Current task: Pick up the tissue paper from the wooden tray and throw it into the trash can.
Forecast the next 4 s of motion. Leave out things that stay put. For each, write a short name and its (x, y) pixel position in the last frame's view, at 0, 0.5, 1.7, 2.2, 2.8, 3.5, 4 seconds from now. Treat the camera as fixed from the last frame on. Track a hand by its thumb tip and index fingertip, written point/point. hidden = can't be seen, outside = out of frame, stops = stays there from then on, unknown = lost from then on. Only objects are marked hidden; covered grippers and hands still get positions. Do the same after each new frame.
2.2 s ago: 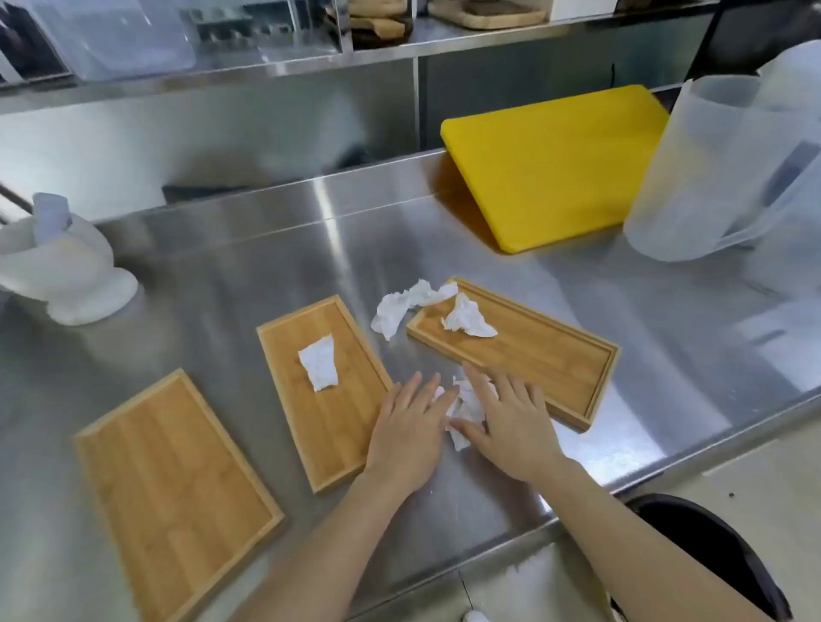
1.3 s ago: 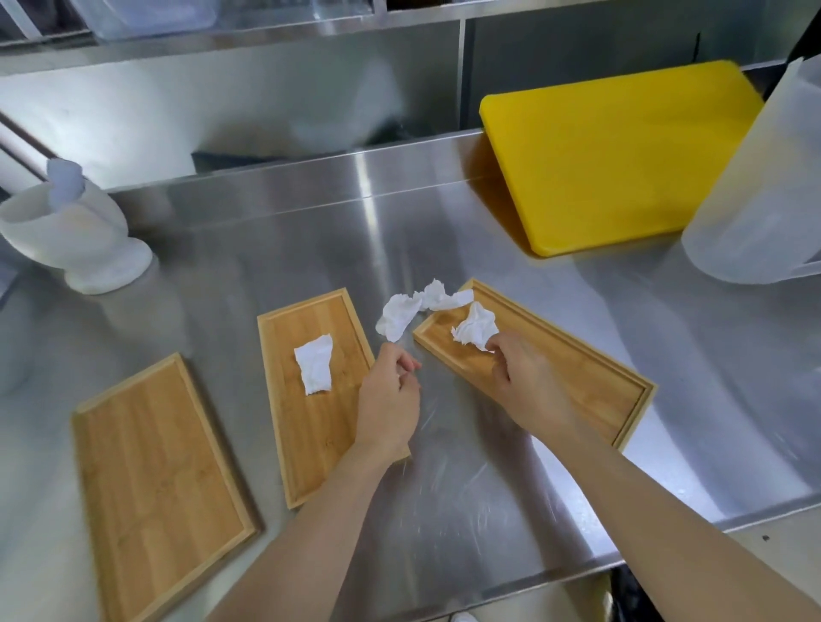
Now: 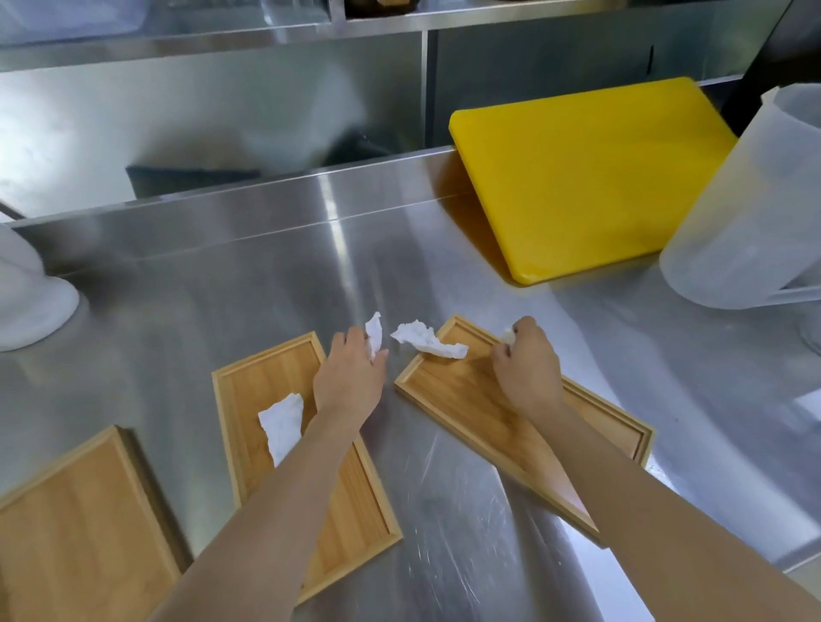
crumpled white tissue: (508, 337) (454, 305) hidden hidden hidden hidden hidden
crumpled white tissue: (373, 333) (262, 345) (395, 379) (690, 442) outside hidden hidden
twisted white tissue: (428, 340) (428, 340) (516, 352) outside outside hidden hidden
flat white tissue: (282, 426) (282, 426) (404, 421) (745, 521) outside hidden hidden
left hand: (381, 341)/(360, 333) (273, 347)/(279, 350) (408, 383)/(401, 382) (785, 487)/(731, 449) outside outside/(661, 604) outside/(801, 619)
right hand: (504, 340)/(509, 333) (440, 300)/(449, 300) (513, 355)/(515, 354) outside outside outside/(689, 617) outside

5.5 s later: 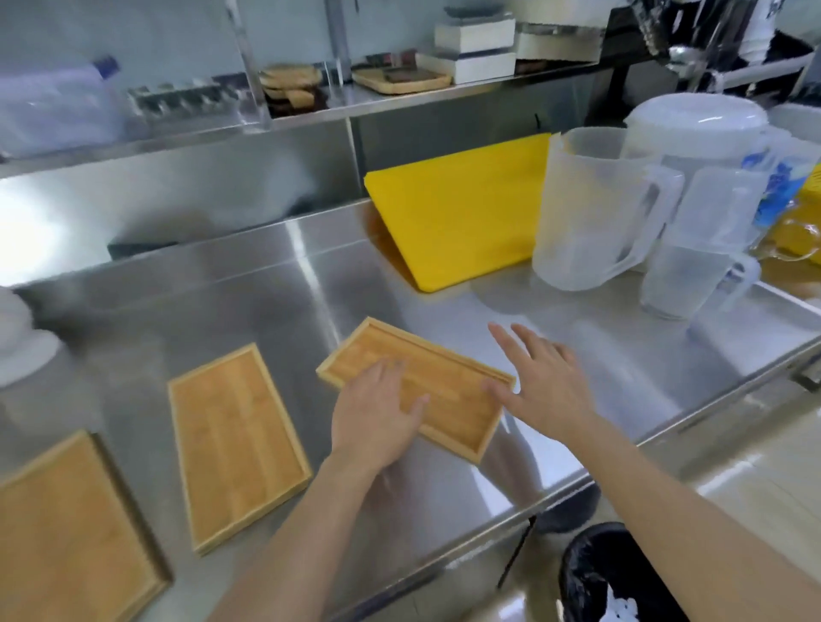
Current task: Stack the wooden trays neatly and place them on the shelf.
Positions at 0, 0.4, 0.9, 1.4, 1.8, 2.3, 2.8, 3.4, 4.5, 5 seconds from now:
rectangular wooden tray: (418, 386) (418, 386) (408, 395) (425, 400) (426, 400) (422, 385) (352, 382) (234, 411) (237, 425) (237, 426)
left hand: (425, 388)/(403, 350) (398, 396)/(381, 362) (432, 404)/(400, 388) (397, 403)/(385, 408) (395, 408)/(384, 426) (379, 390)/(380, 404) (321, 415)/(316, 402) (177, 464)/(171, 439) (189, 546)/(181, 495) (212, 534)/(193, 526)
right hand: (484, 375)/(494, 326) (450, 373)/(458, 330) (459, 395)/(470, 367) (474, 392)/(481, 397) (471, 384)/(478, 392) (465, 366)/(475, 379) (394, 363)/(402, 378) (269, 398)/(282, 413) (276, 419)/(296, 437) (277, 421)/(296, 438)

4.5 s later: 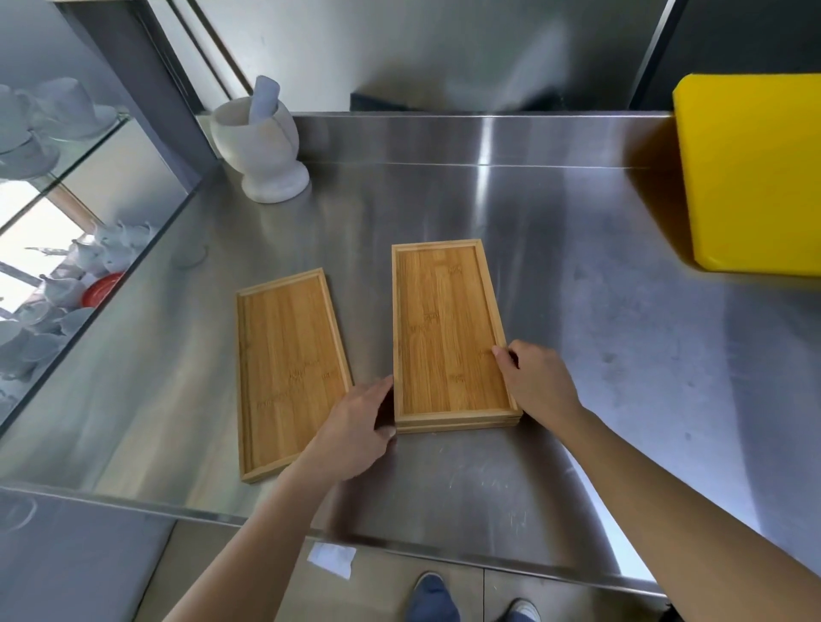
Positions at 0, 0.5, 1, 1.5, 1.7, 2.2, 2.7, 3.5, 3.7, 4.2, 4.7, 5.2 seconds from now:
rectangular wooden tray: (448, 328) (449, 330) (445, 331) (445, 331) (445, 331) (445, 331) (445, 331) (445, 331) (445, 331) (445, 331) (458, 420) (458, 426)
rectangular wooden tray: (293, 369) (293, 369) (293, 369) (295, 367) (296, 367) (305, 335) (438, 313) (446, 320) stops
left hand: (392, 421)/(391, 371) (418, 425)/(393, 401) (309, 382)/(296, 368) (248, 401)/(225, 425) (248, 400)/(240, 415) (247, 368)/(249, 391) (384, 326)/(378, 349) (398, 345)/(387, 368) (400, 345)/(387, 365) (400, 346)/(394, 373) (398, 337)/(419, 357) (396, 346)/(410, 363)
right hand: (494, 344)/(506, 371) (495, 347)/(507, 373) (455, 316)/(457, 329) (341, 365)/(349, 374) (362, 372)/(357, 373) (348, 332)/(356, 341) (486, 321)/(495, 338) (496, 333)/(507, 348) (497, 334)/(509, 346) (497, 337)/(509, 348) (492, 321)/(488, 340) (495, 331)/(482, 345)

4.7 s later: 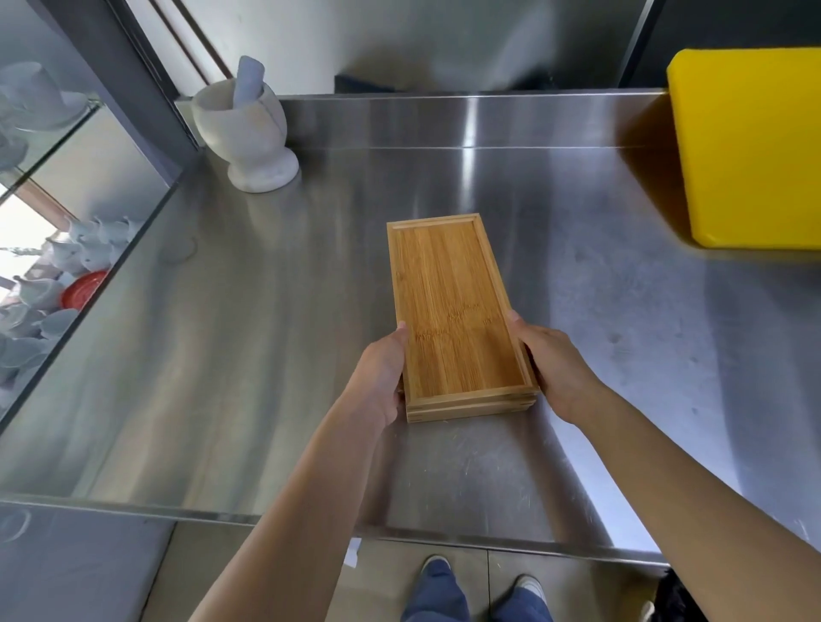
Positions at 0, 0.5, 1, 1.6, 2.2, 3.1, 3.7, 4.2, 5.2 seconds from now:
rectangular wooden tray: (471, 407) (471, 413) (470, 407) (471, 410) (477, 391) outside outside outside outside
rectangular wooden tray: (471, 414) (469, 421) (467, 415) (468, 418) (475, 403) outside outside outside outside
rectangular wooden tray: (453, 308) (451, 311) (451, 310) (452, 310) (457, 293) outside outside outside outside
left hand: (406, 326)/(429, 345) (404, 335)/(418, 352) (407, 342)/(413, 339) (409, 348)/(413, 331) (410, 326)/(418, 310) outside outside outside outside
right hand: (503, 305)/(496, 325) (506, 316)/(491, 331) (517, 327)/(499, 329) (519, 332)/(496, 328) (523, 307)/(497, 304) outside outside outside outside

